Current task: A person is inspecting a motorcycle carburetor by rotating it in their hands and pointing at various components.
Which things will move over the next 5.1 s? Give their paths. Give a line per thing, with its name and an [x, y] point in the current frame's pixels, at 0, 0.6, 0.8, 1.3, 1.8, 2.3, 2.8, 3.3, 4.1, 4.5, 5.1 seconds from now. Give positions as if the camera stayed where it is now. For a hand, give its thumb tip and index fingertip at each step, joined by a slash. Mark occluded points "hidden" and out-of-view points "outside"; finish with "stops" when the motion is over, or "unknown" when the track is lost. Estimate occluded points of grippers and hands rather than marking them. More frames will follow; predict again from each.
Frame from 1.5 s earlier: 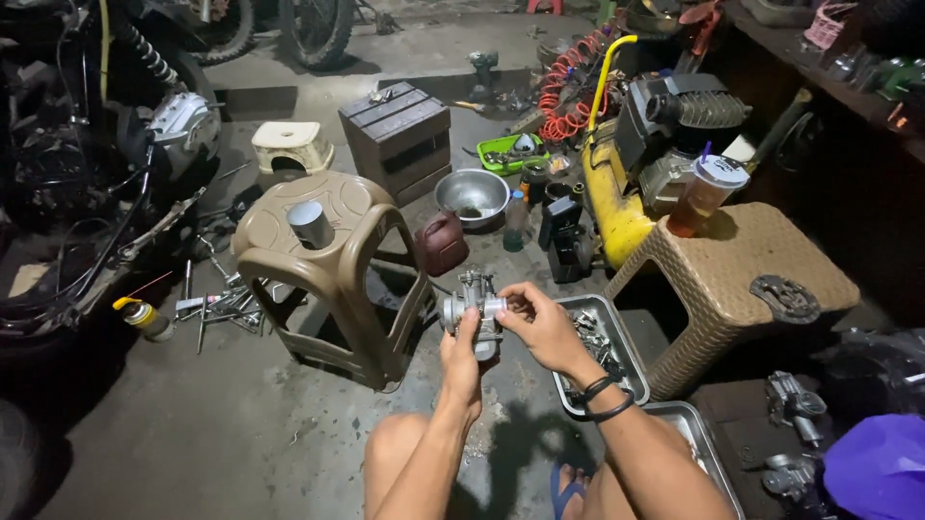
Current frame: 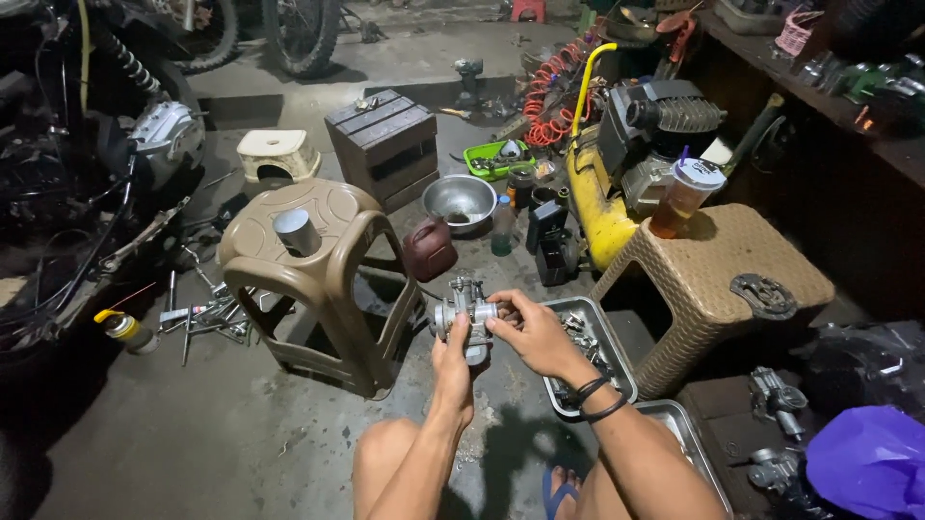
left hand: [463, 314]/[469, 320] [463, 317]/[470, 321] [467, 317]/[471, 320] [465, 317]/[468, 319] [462, 317]/[468, 321] [462, 314]/[469, 322] [463, 316]/[471, 322] [442, 318]/[472, 318] stops
right hand: [489, 326]/[491, 304] [488, 308]/[491, 306] [492, 307]/[497, 306] [489, 312]/[496, 306] [491, 321]/[490, 308] [491, 323]/[494, 305] stops

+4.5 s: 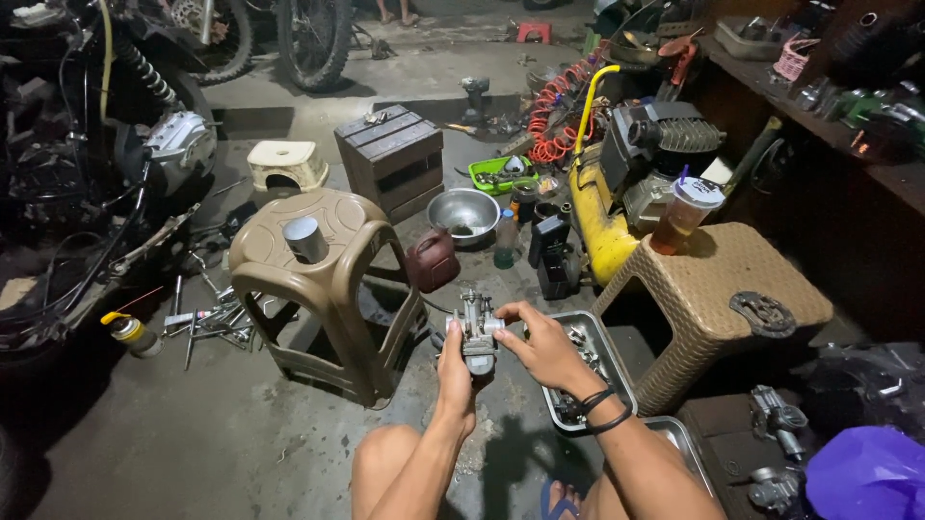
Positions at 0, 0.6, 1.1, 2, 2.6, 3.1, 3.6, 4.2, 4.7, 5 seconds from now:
right hand: [502, 336]/[501, 317] [502, 336]/[501, 316] [503, 336]/[500, 317] [503, 336]/[499, 317] [502, 333]/[496, 320] [510, 325]/[509, 318] [505, 327]/[504, 321] [517, 315]/[512, 317] stops

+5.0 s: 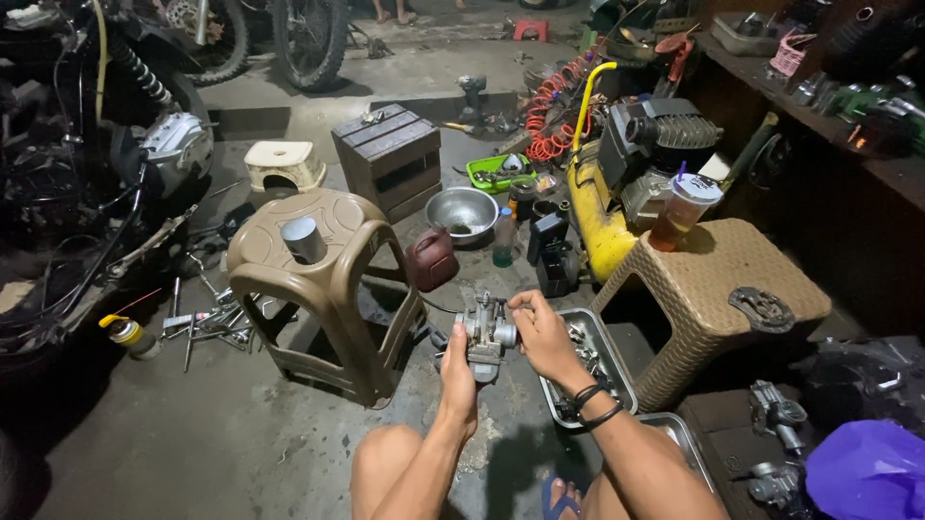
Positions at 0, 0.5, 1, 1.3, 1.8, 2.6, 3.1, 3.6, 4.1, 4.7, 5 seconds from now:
right hand: [519, 316]/[511, 310] [519, 318]/[510, 308] [517, 319]/[506, 311] [516, 320]/[506, 312] [515, 321]/[505, 313] [512, 324]/[502, 317] [512, 325]/[503, 318] [513, 325]/[506, 321] [511, 323]/[501, 318] [498, 335]/[499, 312] [496, 334]/[498, 308]

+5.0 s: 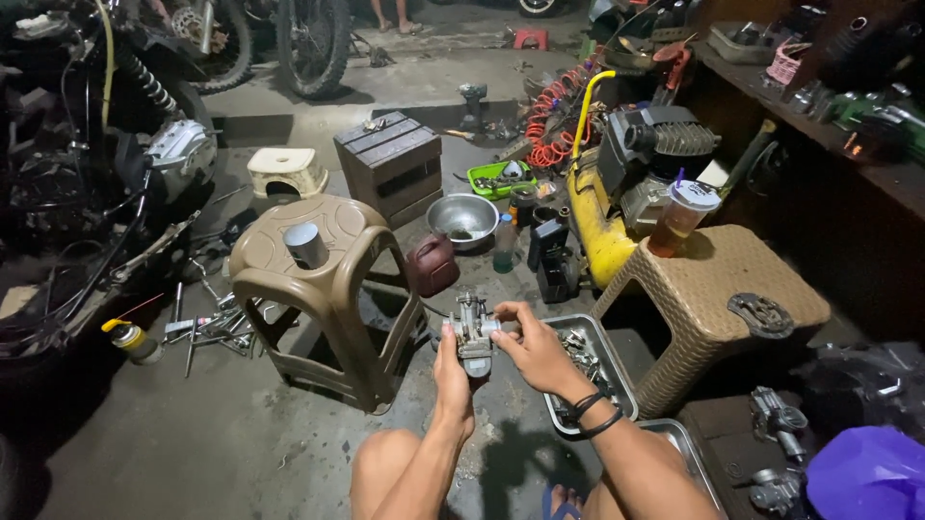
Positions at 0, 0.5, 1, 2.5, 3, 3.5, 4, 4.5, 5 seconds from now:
silver metal carburetor: [473, 332] [472, 332] [465, 332] [511, 320] [503, 327] [505, 325] [507, 324] [506, 325] [484, 315]
left hand: [443, 332]/[472, 328] [443, 332]/[473, 330] [434, 334]/[464, 328] [510, 355]/[495, 324] [503, 354]/[488, 328] [501, 353]/[489, 332] [506, 355]/[491, 329] [505, 356]/[487, 329] [478, 340]/[472, 326]
right hand: [498, 339]/[499, 313] [495, 336]/[496, 315] [486, 334]/[486, 302] [532, 307]/[534, 293] [514, 313]/[521, 299] [512, 330]/[513, 303] [517, 330]/[509, 310] [517, 329]/[523, 302] [510, 338]/[503, 301]

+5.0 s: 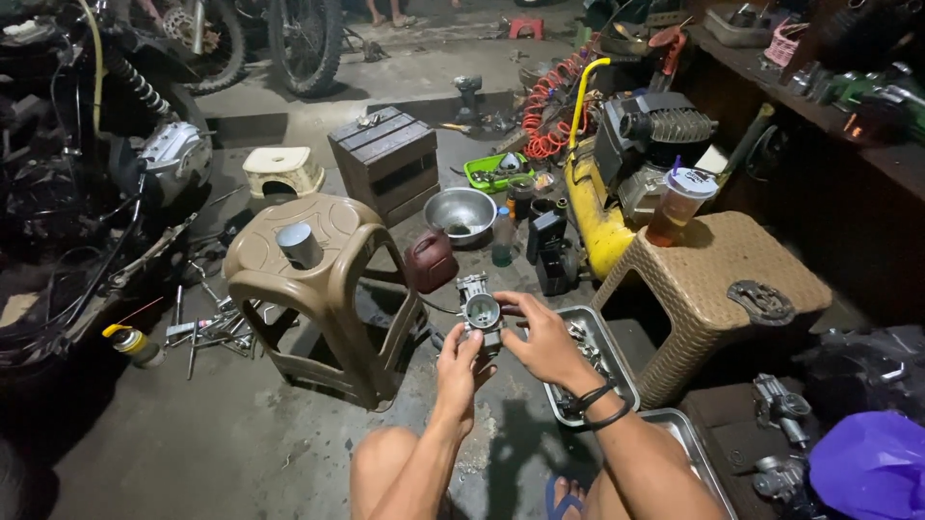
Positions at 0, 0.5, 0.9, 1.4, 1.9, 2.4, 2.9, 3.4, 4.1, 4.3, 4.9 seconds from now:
left hand: [475, 337]/[469, 323] [475, 341]/[471, 323] [467, 341]/[466, 323] [457, 339]/[457, 322] stops
right hand: [506, 334]/[498, 297] [501, 336]/[496, 297] [505, 329]/[502, 293] [530, 300]/[529, 303] [525, 307]/[528, 288] [516, 314]/[516, 292] [509, 321]/[507, 299] [508, 325]/[505, 302] [504, 329]/[500, 309] stops

